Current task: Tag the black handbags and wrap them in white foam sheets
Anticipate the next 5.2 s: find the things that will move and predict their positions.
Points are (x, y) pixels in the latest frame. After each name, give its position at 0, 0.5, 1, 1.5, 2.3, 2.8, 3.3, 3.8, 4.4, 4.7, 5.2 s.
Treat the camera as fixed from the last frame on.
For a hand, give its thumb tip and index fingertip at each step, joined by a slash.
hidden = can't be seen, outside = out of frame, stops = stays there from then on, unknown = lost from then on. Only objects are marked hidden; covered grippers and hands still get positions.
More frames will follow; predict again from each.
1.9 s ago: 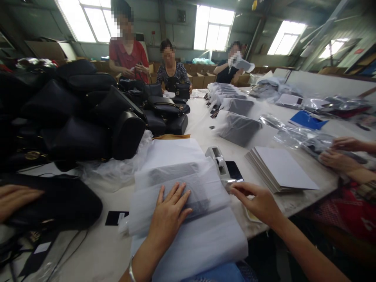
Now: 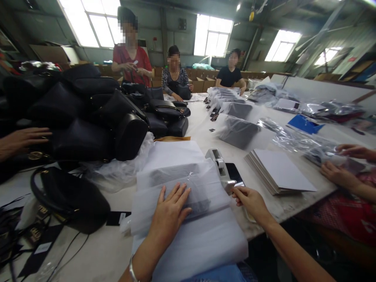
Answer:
handbag wrapped in white foam: (179, 190) (178, 194) (172, 197) (178, 194) (171, 157) (192, 137) (240, 138) stops
black handbag with hang tag: (75, 201) (75, 201) (75, 201) (75, 201) (75, 201) (75, 201) (75, 201) (75, 201) (82, 197) (106, 189) (173, 187)
left hand: (187, 206)/(191, 189) (163, 186)/(166, 172) (162, 185)/(159, 166) (161, 185)/(158, 165) (140, 163)/(138, 154) (171, 139)/(166, 131) (184, 157)/(182, 148) (24, 220)/(16, 205) (45, 219)/(53, 207) (22, 232)/(58, 210) (123, 203)/(120, 193)
right hand: (231, 188)/(231, 194) (203, 192)/(206, 195) (166, 188)/(172, 179) (184, 162)/(186, 162) (186, 152)/(184, 140) (209, 135)/(207, 128) (252, 135)/(254, 134) (187, 167)/(181, 155) (76, 188)/(76, 185) (118, 190)/(103, 181) (198, 195)/(184, 197)

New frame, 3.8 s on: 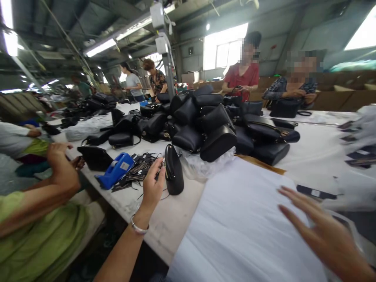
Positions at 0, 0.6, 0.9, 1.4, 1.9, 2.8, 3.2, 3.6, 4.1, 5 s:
black handbag with hang tag: (174, 171) (177, 169) (192, 175) (242, 215) (247, 228) (246, 233) stops
white foam sheet: (241, 223) (241, 223) (241, 223) (241, 223) (241, 223) (241, 223) (241, 223) (241, 223) (246, 182) (259, 203)
left hand: (164, 168)/(163, 159) (164, 171)/(166, 167) (159, 171)/(169, 170) (196, 192)/(197, 184) (193, 195)/(187, 178) (248, 245)/(254, 221) (240, 239)/(251, 218) (237, 239)/(247, 218) unknown
right hand: (272, 208)/(269, 189) (179, 164)/(179, 162) (201, 182)/(196, 170) (275, 254)/(254, 238) outside/(283, 257) outside (345, 259)/(349, 262) (258, 172)/(262, 170) (265, 172)/(264, 172) (294, 230)/(281, 214)

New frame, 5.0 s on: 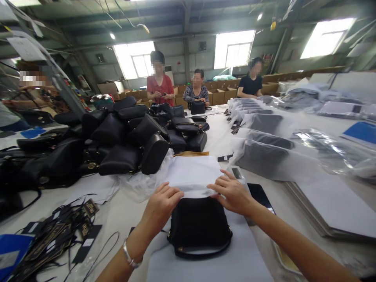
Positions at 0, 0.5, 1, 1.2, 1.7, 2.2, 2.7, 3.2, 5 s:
white foam sheet: (197, 188) (197, 207) (193, 212) (193, 208) (194, 209) (202, 252) (199, 235) (200, 222) (202, 212)
left hand: (179, 197)/(184, 197) (181, 238)/(186, 231) (199, 253)/(203, 230) (195, 248)/(201, 230) (194, 247)/(198, 229) (199, 259)/(200, 233) (191, 231)/(193, 235) (190, 219)/(189, 221) (197, 223)/(204, 211)
right hand: (216, 194)/(207, 189) (224, 222)/(211, 218) outside/(230, 272) outside outside (219, 242)/(218, 243) (213, 246)/(210, 226) (214, 219)/(213, 217) (261, 205)/(258, 206)

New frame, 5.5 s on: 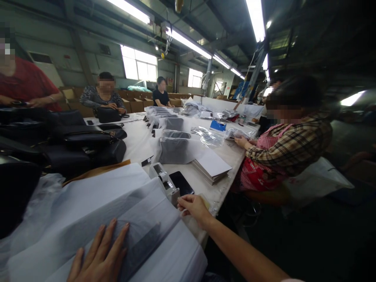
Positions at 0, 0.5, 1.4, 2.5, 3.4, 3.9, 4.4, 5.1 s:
black handbag with hang tag: (117, 233) (117, 233) (117, 233) (117, 233) (117, 233) (117, 233) (118, 247) (120, 241)
white foam sheet: (123, 226) (123, 226) (123, 226) (123, 226) (123, 226) (123, 226) (116, 249) (118, 242)
left hand: (115, 254)/(126, 228) (116, 253)/(127, 227) (115, 250)/(124, 225) (113, 250)/(121, 220) (114, 250)/(119, 220) (106, 250)/(115, 218) (84, 249)/(85, 210) (74, 248)/(79, 207)
right hand: (177, 198)/(178, 203) (175, 198)/(177, 203) (162, 210)/(163, 210) (166, 176)/(167, 177) (174, 203)/(175, 206) (177, 199)/(176, 200) (83, 263)/(92, 255) (83, 249)/(94, 219)

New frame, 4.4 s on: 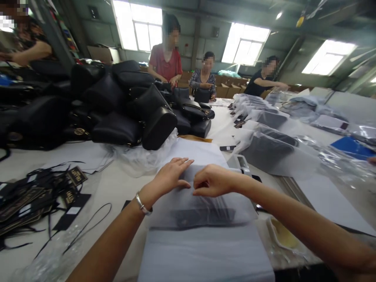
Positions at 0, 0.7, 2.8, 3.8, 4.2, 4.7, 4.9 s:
black handbag with hang tag: (201, 200) (202, 196) (209, 189) (200, 160) (226, 137) (246, 139) (254, 140)
white foam sheet: (201, 200) (202, 196) (210, 188) (200, 160) (222, 137) (246, 139) (256, 140)
left hand: (188, 184)/(194, 161) (184, 179)/(191, 157) (193, 194)/(195, 174) (181, 170)/(173, 151) (208, 151)/(200, 132) (191, 162)/(191, 149) (168, 159)/(165, 148)
right hand: (196, 194)/(198, 194) (188, 184)/(193, 170) (244, 162)/(238, 152) (221, 161)/(215, 148) (252, 135)/(248, 126) unknown

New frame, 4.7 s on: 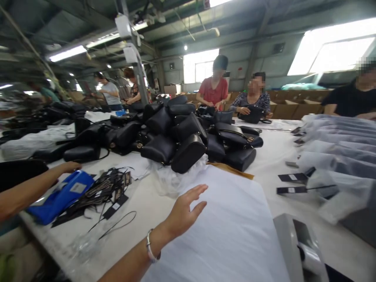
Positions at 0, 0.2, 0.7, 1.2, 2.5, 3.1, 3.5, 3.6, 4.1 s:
black handbag with hang tag: (310, 194) (330, 199) stops
white foam sheet: (310, 194) (337, 202) stops
black handbag with gold zipper: (189, 145) (189, 145) (187, 144) (181, 171) (198, 276) (195, 281) stops
black hang tag with string: (116, 206) (116, 206) (116, 206) (116, 206) (116, 206) (116, 206) (95, 205) (89, 201) outside
left hand: (205, 204)/(208, 188) (182, 191)/(183, 178) (177, 162)/(176, 157) (140, 178)/(155, 169) outside (99, 221)/(100, 216) (97, 202)/(98, 199) (92, 194)/(96, 195) outside

